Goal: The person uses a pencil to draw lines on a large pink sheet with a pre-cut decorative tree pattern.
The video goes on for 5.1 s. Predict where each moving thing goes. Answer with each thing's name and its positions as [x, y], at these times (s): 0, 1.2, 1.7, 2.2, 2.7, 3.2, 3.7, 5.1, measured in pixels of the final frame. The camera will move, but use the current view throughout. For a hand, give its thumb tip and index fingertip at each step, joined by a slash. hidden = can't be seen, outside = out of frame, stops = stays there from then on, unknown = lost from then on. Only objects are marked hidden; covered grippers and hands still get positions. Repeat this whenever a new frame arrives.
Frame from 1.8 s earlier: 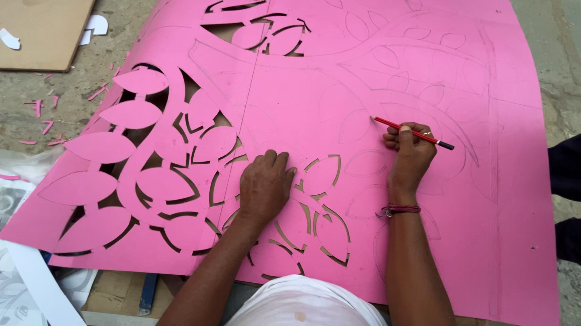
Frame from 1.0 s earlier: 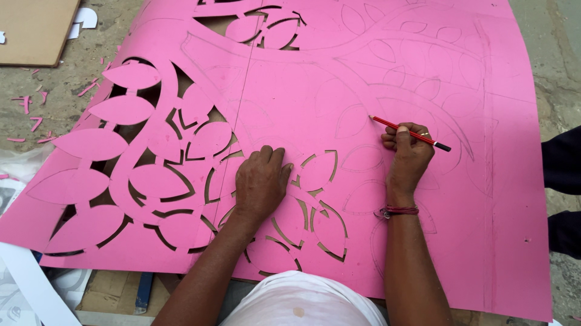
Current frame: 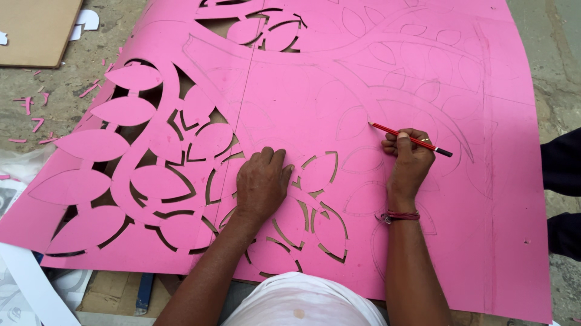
red pencil with black end: [410, 139] [410, 145] [405, 151] [393, 156] [378, 154] [386, 142] [385, 142] [388, 147]
right hand: [404, 133]/[402, 132] [403, 138]/[400, 137] [398, 145]/[394, 145] [386, 151]/[382, 150] [371, 149]/[366, 148] [380, 137]/[377, 136] [377, 138]/[373, 138] [380, 143]/[376, 141]

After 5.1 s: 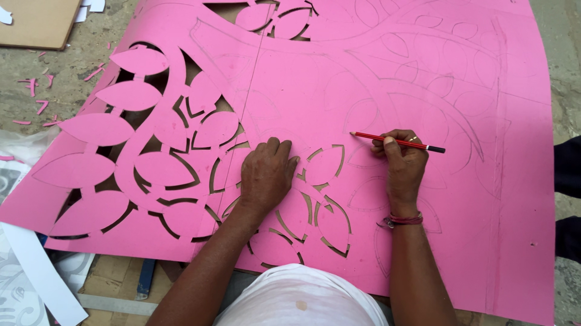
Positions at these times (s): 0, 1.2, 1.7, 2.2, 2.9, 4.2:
red pencil with black end: [398, 142] [411, 148] [402, 152] [399, 152] [405, 147] [386, 135]
right hand: [389, 137]/[386, 136] [406, 142]/[401, 140] [388, 144]/[386, 141] [384, 145]/[381, 142] [390, 139]/[388, 136] [372, 130]/[370, 128]

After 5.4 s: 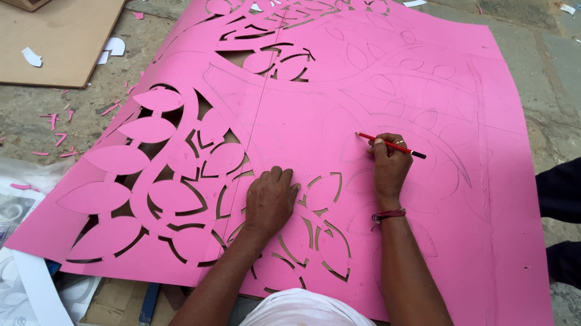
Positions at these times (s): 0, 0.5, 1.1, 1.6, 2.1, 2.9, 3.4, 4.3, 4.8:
red pencil with black end: [390, 145] [410, 165] [409, 166] [462, 172] [437, 167] [375, 123] [373, 123] [364, 122] [362, 124]
right hand: [379, 139]/[377, 138] [397, 159]/[396, 159] [396, 159]/[395, 158] [451, 154]/[448, 158] [434, 157]/[426, 154] [372, 118]/[369, 118] [370, 117]/[367, 117] [361, 117]/[357, 116] [360, 119]/[356, 119]

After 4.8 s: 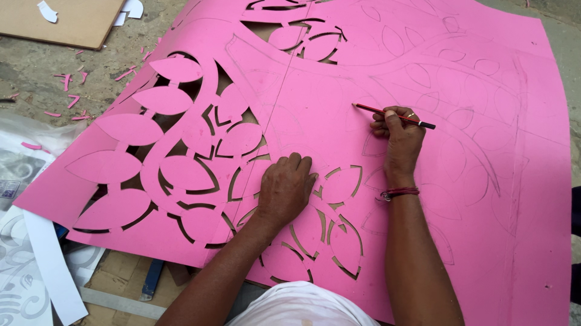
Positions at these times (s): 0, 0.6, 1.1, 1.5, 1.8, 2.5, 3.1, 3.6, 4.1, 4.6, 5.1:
red pencil with black end: [393, 116] [393, 118] [393, 120] [393, 122] [392, 123] [405, 118] [402, 116] [400, 117] [397, 116] [393, 116] [391, 117]
right hand: [391, 111]/[387, 110] [389, 114]/[384, 114] [390, 117]/[385, 117] [391, 119]/[385, 120] [389, 119]/[385, 119] [400, 113]/[403, 108] [399, 108]/[396, 108] [397, 109]/[394, 108] [394, 108]/[391, 107] [389, 109]/[386, 108] [388, 110]/[383, 110]

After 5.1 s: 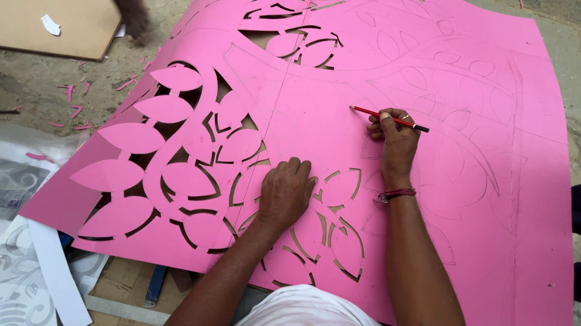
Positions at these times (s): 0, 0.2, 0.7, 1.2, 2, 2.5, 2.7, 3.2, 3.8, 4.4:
red pencil with black end: [389, 119] [389, 119] [389, 121] [389, 126] [406, 119] [403, 120] [402, 119] [402, 119] [394, 118] [391, 119]
right hand: [386, 112]/[381, 112] [385, 113]/[380, 114] [385, 116]/[380, 116] [384, 121]/[380, 121] [403, 112]/[401, 110] [398, 112]/[395, 111] [398, 111]/[394, 111] [397, 111]/[393, 110] [388, 112]/[385, 110] [385, 112]/[381, 111]

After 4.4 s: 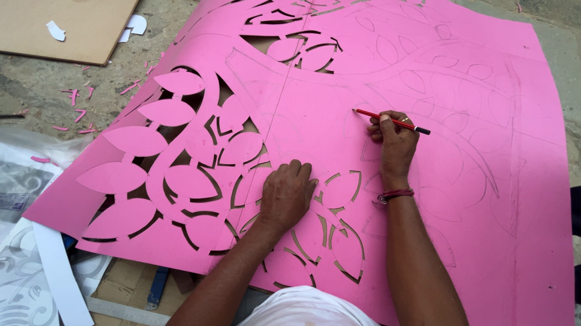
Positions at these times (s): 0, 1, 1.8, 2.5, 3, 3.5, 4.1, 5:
red pencil with black end: [391, 121] [389, 125] [391, 133] [391, 138] [391, 137] [400, 137] [388, 151] [390, 151]
right hand: [385, 115]/[381, 113] [383, 120]/[377, 120] [383, 128]/[377, 129] [384, 133]/[378, 134] [385, 132]/[379, 132] [393, 134]/[389, 132] [380, 146]/[378, 144] [381, 146]/[379, 144]

